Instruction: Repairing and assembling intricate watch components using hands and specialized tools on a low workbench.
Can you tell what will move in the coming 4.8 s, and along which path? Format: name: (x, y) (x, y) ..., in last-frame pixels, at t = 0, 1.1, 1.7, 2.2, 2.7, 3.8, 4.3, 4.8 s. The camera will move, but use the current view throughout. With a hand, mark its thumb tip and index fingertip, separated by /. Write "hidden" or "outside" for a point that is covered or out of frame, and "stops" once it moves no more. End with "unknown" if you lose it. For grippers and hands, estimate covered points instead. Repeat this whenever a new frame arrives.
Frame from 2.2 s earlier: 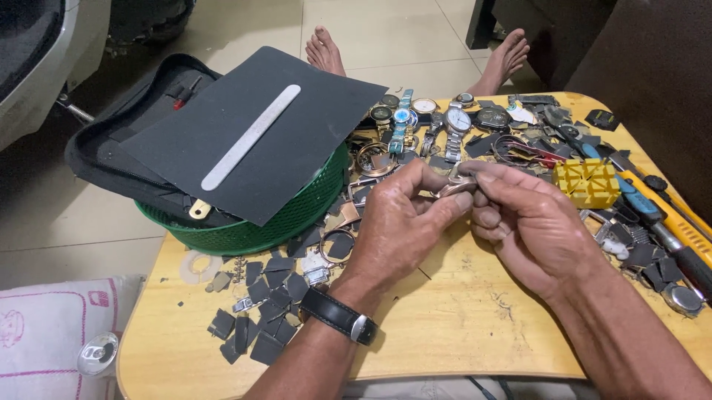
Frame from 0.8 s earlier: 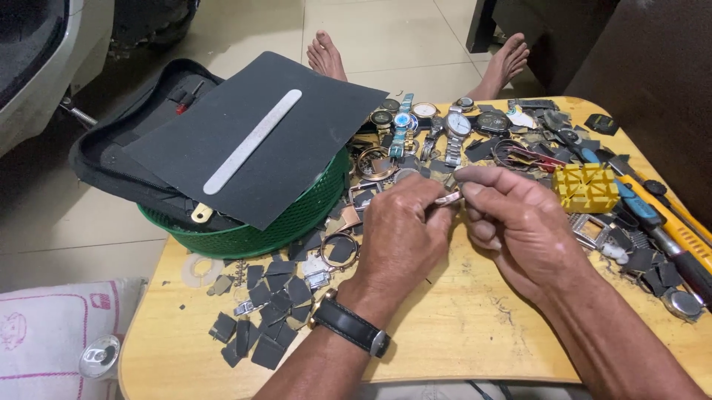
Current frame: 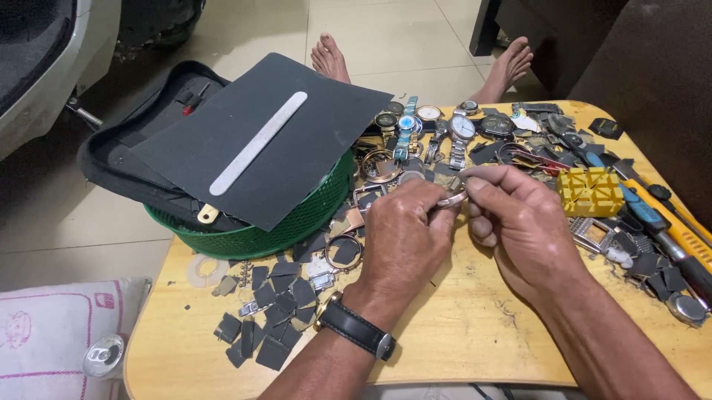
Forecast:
metal watch case: (451, 200) (440, 179) (438, 181) (437, 182) (438, 181) (442, 191) stops
small dark sandpaper piece: (463, 186) (491, 180) (463, 241) stops
small dark sandpaper piece: hidden hidden hidden hidden (482, 155) (456, 175) (461, 177) (455, 183)
left hand: (443, 210)/(454, 205) (447, 194)/(441, 168) (443, 193)/(438, 174) (443, 194)/(440, 178) (445, 196)/(439, 176) (449, 204)/(449, 196) (448, 203)/(453, 196) (439, 203)/(445, 196)
right hand: (475, 184)/(466, 177) (489, 186)/(490, 174) (501, 153)/(503, 138) (485, 161)/(488, 155) (485, 158)/(482, 156) (467, 183)/(464, 169) (470, 170)/(470, 165) (465, 176)/(461, 172)

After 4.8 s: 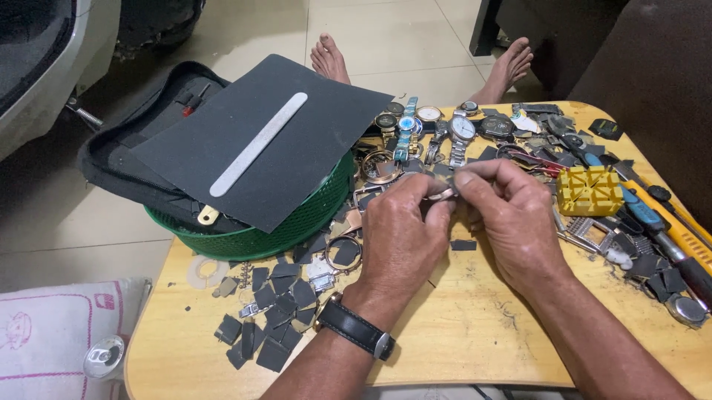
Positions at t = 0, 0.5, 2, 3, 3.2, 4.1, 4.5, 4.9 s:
small dark sandpaper piece: (454, 184) (445, 186) (440, 179) (449, 188) (447, 187) (460, 182) stops
right hand: (464, 178)/(460, 173) (456, 181)/(446, 181) (450, 182)/(447, 175) (461, 180)/(457, 175) (465, 179)/(459, 174) (473, 175)/(466, 169) stops

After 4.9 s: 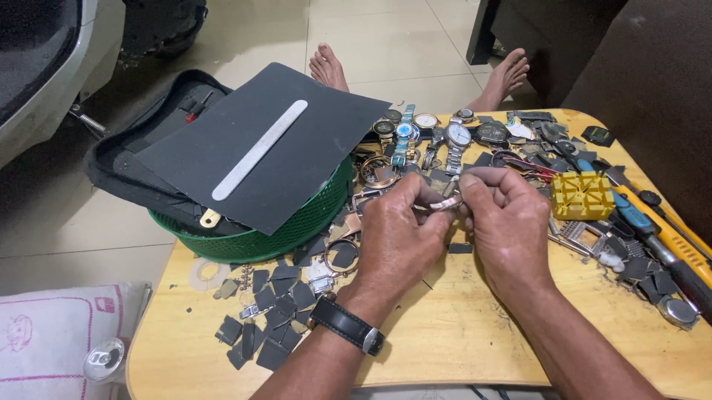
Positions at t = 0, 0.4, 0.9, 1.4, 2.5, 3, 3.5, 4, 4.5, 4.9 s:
metal watch case: (445, 203) (429, 193) (439, 193) (445, 189) (448, 192) (449, 193) (446, 183) (449, 177) stops
small dark sandpaper piece: (457, 189) (437, 177) (449, 182) (461, 177) (457, 181) (457, 182) (458, 175) (461, 166) stops
left hand: (441, 215)/(440, 204) (444, 192)/(437, 194) (439, 206)/(438, 194) (450, 204)/(440, 193) (446, 208)/(452, 194) (441, 207)/(451, 195) (440, 198)/(447, 188) (446, 189)/(451, 179) stops
right hand: (466, 183)/(464, 175) (447, 184)/(446, 180) (463, 175)/(460, 171) (474, 176)/(471, 170) (466, 178)/(465, 174) (466, 179)/(465, 172) (465, 172)/(466, 168) (469, 165)/(466, 156) stops

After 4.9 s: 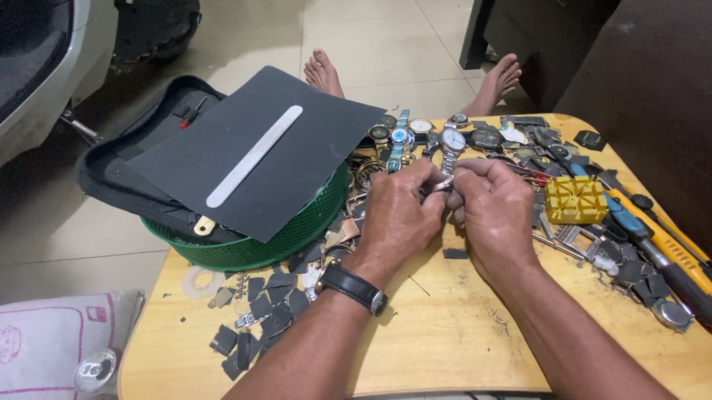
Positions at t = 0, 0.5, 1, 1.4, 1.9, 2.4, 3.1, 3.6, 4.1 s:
right hand: (460, 176)/(456, 166) (464, 176)/(459, 166) (458, 169)/(454, 183) (456, 174)/(457, 169) (453, 177)/(456, 172) (460, 177)/(452, 170) (466, 184)/(457, 174) (468, 189)/(459, 176) (462, 183)/(454, 169)

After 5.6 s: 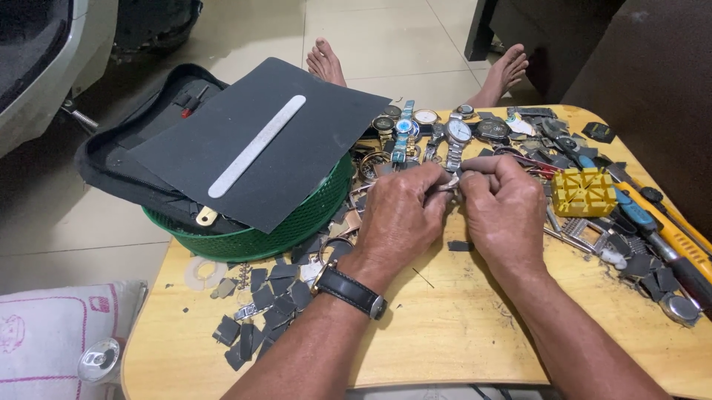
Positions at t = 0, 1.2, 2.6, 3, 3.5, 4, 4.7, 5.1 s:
metal watch case: (447, 183) (445, 183) (447, 184) (446, 178) (443, 185) (442, 187) (447, 190) (432, 187)
small dark sandpaper piece: (458, 178) (451, 177) (458, 181) (472, 172) (455, 178) (453, 177) (457, 173) (439, 175)
right hand: (476, 178)/(467, 167) (467, 185)/(456, 170) (473, 183)/(457, 173) (491, 177)/(484, 158) (466, 179)/(462, 166) (463, 172)/(457, 166) (473, 173)/(457, 170) (448, 176)/(439, 165)

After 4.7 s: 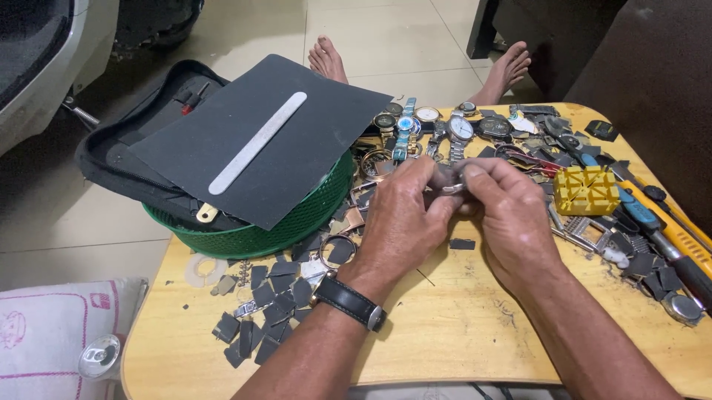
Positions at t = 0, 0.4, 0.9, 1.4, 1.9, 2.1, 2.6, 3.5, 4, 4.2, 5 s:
metal watch case: (449, 188) (435, 185) (431, 185) (432, 188) (436, 188) (435, 189) (435, 188) (438, 187) (443, 181) (449, 183) (448, 186)
small dark sandpaper piece: (459, 171) (442, 173) (438, 176) (441, 171) (442, 177) (442, 172) (441, 176) (444, 173) (459, 168) stops
left hand: (447, 198)/(446, 189) (441, 195)/(442, 190) (433, 195)/(437, 194) (431, 201)/(437, 198) (436, 198)/(440, 190) (435, 200)/(439, 192) (437, 199)/(440, 195) (437, 200)/(442, 191) (447, 198)/(444, 186) (450, 199)/(447, 190) (449, 203)/(446, 191)
right hand: (476, 171)/(459, 168) (451, 174)/(441, 162) (447, 177)/(439, 174) (449, 181)/(442, 182) (447, 181)/(442, 180) (453, 176)/(442, 178) (455, 176)/(444, 178) (453, 174)/(446, 174) (467, 167)/(462, 159) (479, 163)/(471, 157) (474, 167)/(468, 160)

